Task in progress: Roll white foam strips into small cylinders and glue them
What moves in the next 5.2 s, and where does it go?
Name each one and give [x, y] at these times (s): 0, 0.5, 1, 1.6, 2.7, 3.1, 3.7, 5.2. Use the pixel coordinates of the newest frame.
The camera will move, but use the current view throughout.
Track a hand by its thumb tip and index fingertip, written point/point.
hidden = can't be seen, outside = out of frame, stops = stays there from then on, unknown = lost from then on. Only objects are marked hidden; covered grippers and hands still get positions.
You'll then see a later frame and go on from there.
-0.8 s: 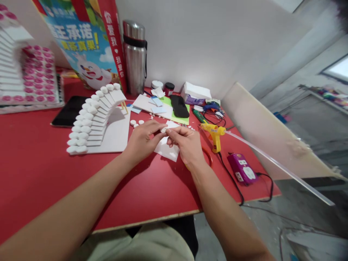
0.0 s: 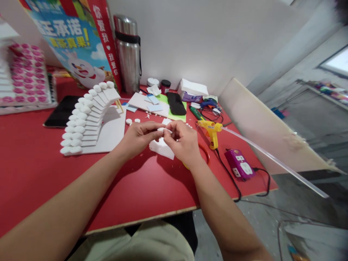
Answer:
small white foam strip roll: [163, 130] [161, 129] [160, 131] [160, 130] [160, 131] [161, 128] [158, 124] [155, 124]
yellow hot glue gun: [212, 129] [212, 129] [212, 129] [212, 129] [212, 129] [212, 129] [213, 130] [183, 133]
left hand: [167, 132]/[170, 132] [166, 131]/[165, 128] [166, 132]/[164, 127] [165, 132]/[161, 130] [166, 135]/[162, 133] [165, 131]/[163, 131] [162, 126]/[158, 127] [162, 124]/[157, 127]
right hand: [165, 131]/[167, 134] [163, 129]/[164, 132] [163, 131]/[164, 133] [163, 130]/[164, 131] [159, 132]/[165, 130] [163, 131]/[166, 126] [208, 137]/[213, 137] [174, 139]/[181, 152]

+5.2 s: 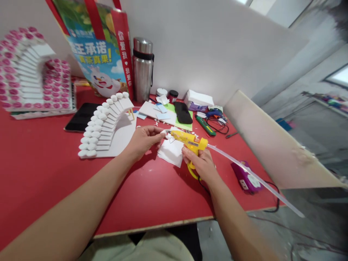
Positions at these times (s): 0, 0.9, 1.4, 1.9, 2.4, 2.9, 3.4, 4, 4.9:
small white foam strip roll: [165, 133] [166, 133] [166, 131] [167, 133] [168, 135] [170, 137] [173, 139] [174, 141] [175, 141]
yellow hot glue gun: [191, 142] [193, 142] [197, 141] [218, 143] stops
left hand: [171, 133]/[166, 135] [169, 135]/[166, 137] [167, 133]/[164, 135] [169, 135]/[167, 136] [170, 135]/[168, 139] [173, 137]/[171, 141] [175, 140]/[173, 143] [175, 143]/[174, 146] [176, 143]/[176, 146]
right hand: [182, 148]/[187, 160] [184, 147]/[190, 160] [187, 145]/[191, 157] [211, 144]/[212, 152] [212, 151]/[218, 155] [219, 163]/[228, 150] [174, 141]/[176, 139] stops

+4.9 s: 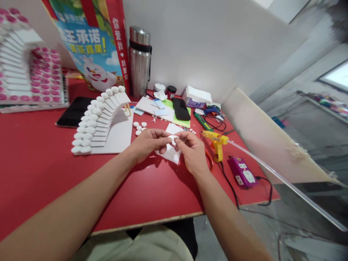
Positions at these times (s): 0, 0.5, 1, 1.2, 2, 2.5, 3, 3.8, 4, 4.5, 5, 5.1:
left hand: [174, 139]/[174, 142] [174, 137]/[174, 138] [174, 137]/[173, 140] [174, 137]/[172, 140] [174, 137]/[170, 140] [175, 135]/[169, 135] [177, 139]/[169, 136] [177, 140]/[170, 140] [175, 141]/[171, 139] [174, 140]/[171, 134] stops
right hand: [175, 138]/[175, 138] [175, 139]/[172, 135] [177, 141]/[172, 136] [177, 141]/[171, 136] [176, 144]/[169, 135] [174, 144]/[168, 132] [178, 143]/[170, 134] [178, 143]/[173, 138] [177, 145]/[172, 138] [180, 144]/[175, 134] [178, 145]/[170, 135] [178, 146]/[169, 135]

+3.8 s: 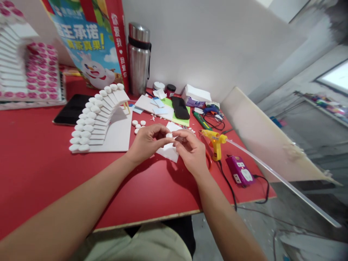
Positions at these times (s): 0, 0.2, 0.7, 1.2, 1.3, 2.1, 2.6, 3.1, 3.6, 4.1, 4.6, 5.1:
left hand: [176, 139]/[170, 138] [175, 140]/[170, 138] [173, 138]/[171, 132] [173, 137]/[171, 133] [174, 138]/[172, 133] [173, 137]/[169, 132] [174, 138]/[170, 135] [172, 135]/[171, 135] [173, 139]/[170, 135] [173, 140]/[170, 132] [172, 138]/[170, 131] [174, 140]/[175, 134]
right hand: [177, 142]/[172, 136] [176, 144]/[171, 136] [179, 143]/[174, 132] [177, 144]/[170, 133] [177, 144]/[169, 133] [180, 142]/[172, 134] [178, 145]/[167, 135] [180, 141]/[175, 132] [180, 144]/[171, 136] [179, 137]/[182, 135] [183, 134]/[182, 141] [181, 133]/[176, 131]

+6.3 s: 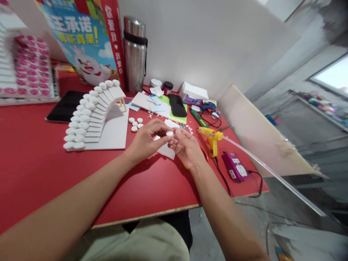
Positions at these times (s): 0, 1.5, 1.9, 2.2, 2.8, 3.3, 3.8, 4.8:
small white foam strip roll: [170, 134] [166, 128] [165, 132] [165, 132] [167, 132] [169, 132] [162, 127] [164, 127]
scissors with yellow and red handles: [189, 147] [196, 155] [185, 152] [184, 152] [184, 152] [195, 145] stops
left hand: [172, 137]/[173, 134] [168, 131]/[164, 125] [172, 136]/[167, 130] [171, 138]/[168, 131] [171, 137]/[166, 132] [171, 134]/[170, 128] [165, 124]/[162, 127] [167, 126]/[164, 129]
right hand: [176, 130]/[173, 130] [182, 165]/[194, 145] [170, 162]/[184, 142] [171, 159]/[182, 143] [172, 157]/[182, 144] [192, 149]/[197, 142] [171, 161]/[168, 156] [161, 135]/[163, 126]

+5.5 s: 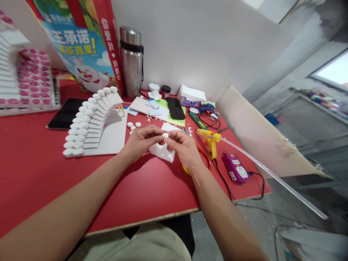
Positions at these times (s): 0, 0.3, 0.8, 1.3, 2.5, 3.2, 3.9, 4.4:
scissors with yellow and red handles: [192, 147] [192, 147] [192, 147] [192, 147] [192, 147] [191, 149] [196, 153] [184, 158]
right hand: [165, 138]/[166, 137] [165, 136]/[166, 136] [167, 136]/[169, 139] [165, 134]/[166, 136] [169, 133]/[169, 136] [195, 163]/[197, 153] [189, 161]/[193, 146] [173, 169]/[182, 149]

